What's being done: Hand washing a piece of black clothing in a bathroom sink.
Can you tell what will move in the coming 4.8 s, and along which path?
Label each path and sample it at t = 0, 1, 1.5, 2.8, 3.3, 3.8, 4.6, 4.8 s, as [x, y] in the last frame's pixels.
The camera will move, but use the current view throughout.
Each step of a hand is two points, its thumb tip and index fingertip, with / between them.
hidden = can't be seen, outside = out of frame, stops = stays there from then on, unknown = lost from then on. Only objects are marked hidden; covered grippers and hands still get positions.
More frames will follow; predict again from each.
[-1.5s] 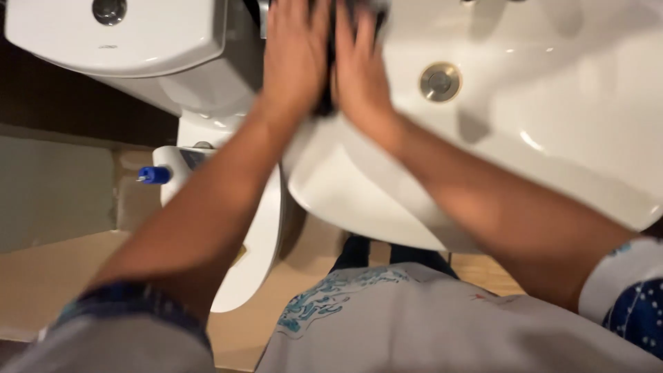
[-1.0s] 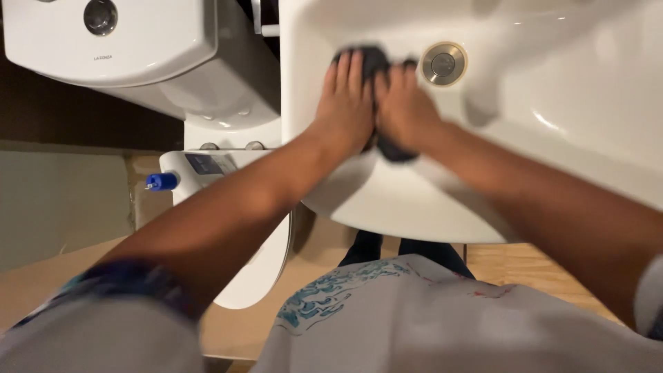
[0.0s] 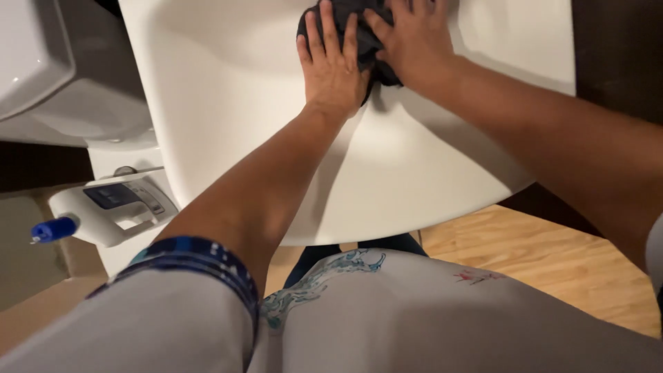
black cloth garment: [363, 39] [431, 31] [506, 101] [358, 45] [347, 104] [416, 32] [310, 34] [305, 93]
left hand: [374, 70]/[353, 14] [438, 66]/[422, 11] [505, 139]/[500, 78] [376, 76]/[360, 27] [366, 131]/[344, 87] [431, 66]/[421, 14] [329, 73]/[312, 23] [322, 125]/[306, 82]

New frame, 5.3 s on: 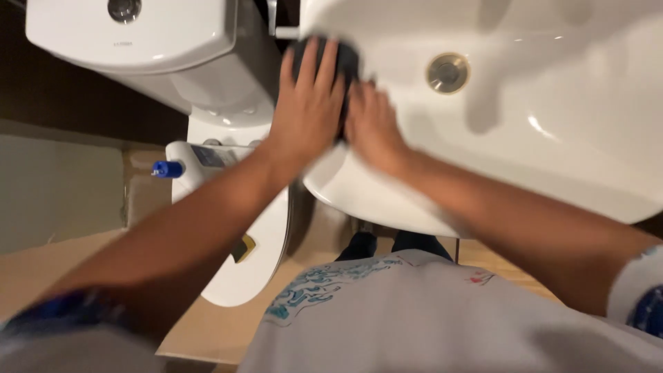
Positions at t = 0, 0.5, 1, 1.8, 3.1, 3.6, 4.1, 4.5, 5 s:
black cloth garment: [334, 78] [338, 156] [366, 50] [512, 132] [516, 107] outside outside [496, 80] [423, 85]
left hand: [339, 105]/[340, 72] [347, 183]/[341, 154] [368, 79]/[376, 44] [508, 161]/[510, 119] [512, 133]/[520, 91] outside outside [478, 121]/[492, 86] [427, 119]/[419, 78]
right hand: [352, 120]/[353, 84] [359, 184]/[362, 163] [377, 86]/[382, 55] [522, 157]/[531, 133] [532, 124]/[538, 104] unknown

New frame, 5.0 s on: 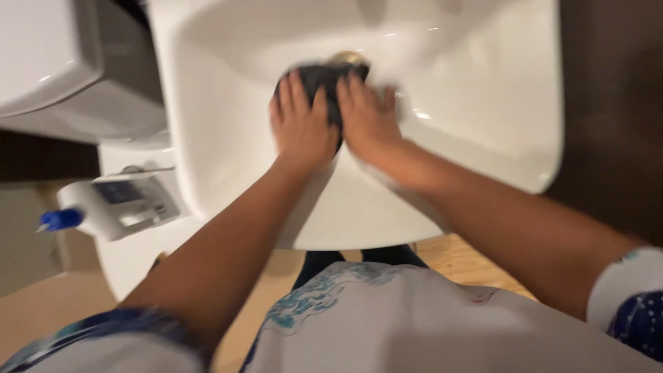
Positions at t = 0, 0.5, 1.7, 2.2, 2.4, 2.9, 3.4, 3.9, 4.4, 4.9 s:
black cloth garment: [326, 91] [349, 28] outside [227, 18] [240, 124] [283, 63] [301, 200] [308, 60] [312, 156] [388, 49]
left hand: [336, 126]/[320, 85] [345, 61]/[349, 16] outside unknown
right hand: [344, 125]/[346, 80] [363, 68]/[365, 26] unknown

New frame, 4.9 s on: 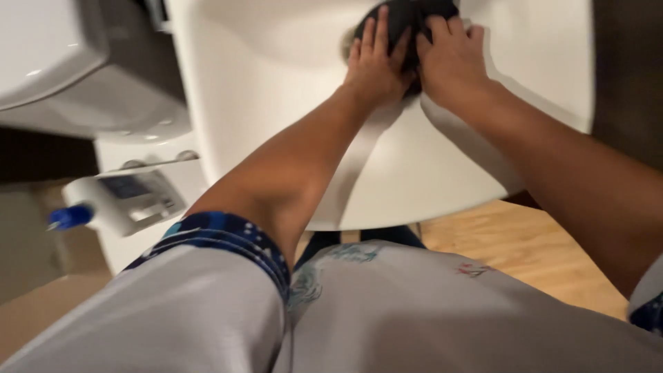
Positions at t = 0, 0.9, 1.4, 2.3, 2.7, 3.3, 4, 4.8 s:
black cloth garment: [406, 36] [435, 26] [462, 152] [409, 152] [254, 91] [334, 186] [407, 27] [466, 14]
left hand: [408, 84]/[401, 37] [458, 60]/[443, 11] [452, 173]/[452, 150] [421, 180]/[402, 154] [260, 117]/[255, 96] [338, 213]/[327, 185] [418, 67]/[410, 29] [486, 48]/outside
right hand: [420, 67]/[420, 46] [463, 28]/[462, 20] [460, 177]/[477, 169] [421, 178]/[420, 157] [278, 125]/[267, 87] [353, 212]/[356, 183] [421, 49]/[429, 29] [496, 13]/[500, 3]

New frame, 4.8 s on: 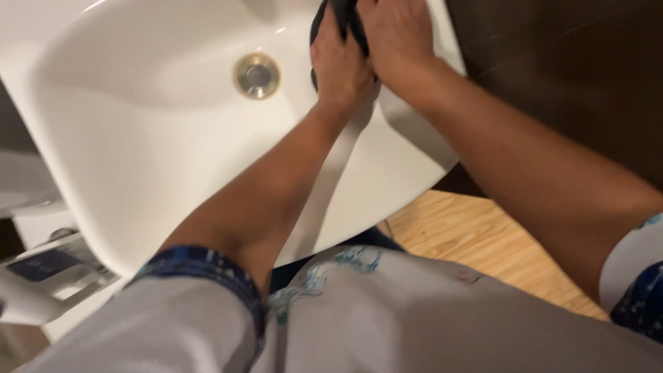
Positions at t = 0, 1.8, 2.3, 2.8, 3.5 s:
black cloth garment: [347, 29] hidden hidden outside [254, 34]

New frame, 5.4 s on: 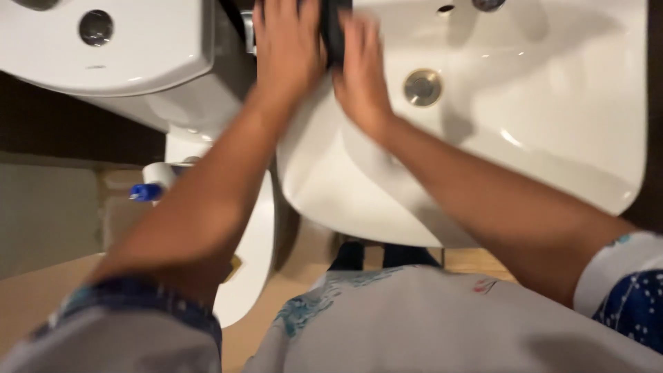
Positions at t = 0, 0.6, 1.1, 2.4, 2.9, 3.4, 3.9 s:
black cloth garment: [329, 31] [358, 76] [379, 189] [476, 80] [544, 200] [544, 59] [509, 172]
right hand: [343, 72]/[339, 25] [368, 108]/[365, 74] [409, 212]/[396, 186] [493, 108]/[498, 74] [558, 218]/[556, 197] [562, 80]/[577, 47] [535, 202]/[523, 184]

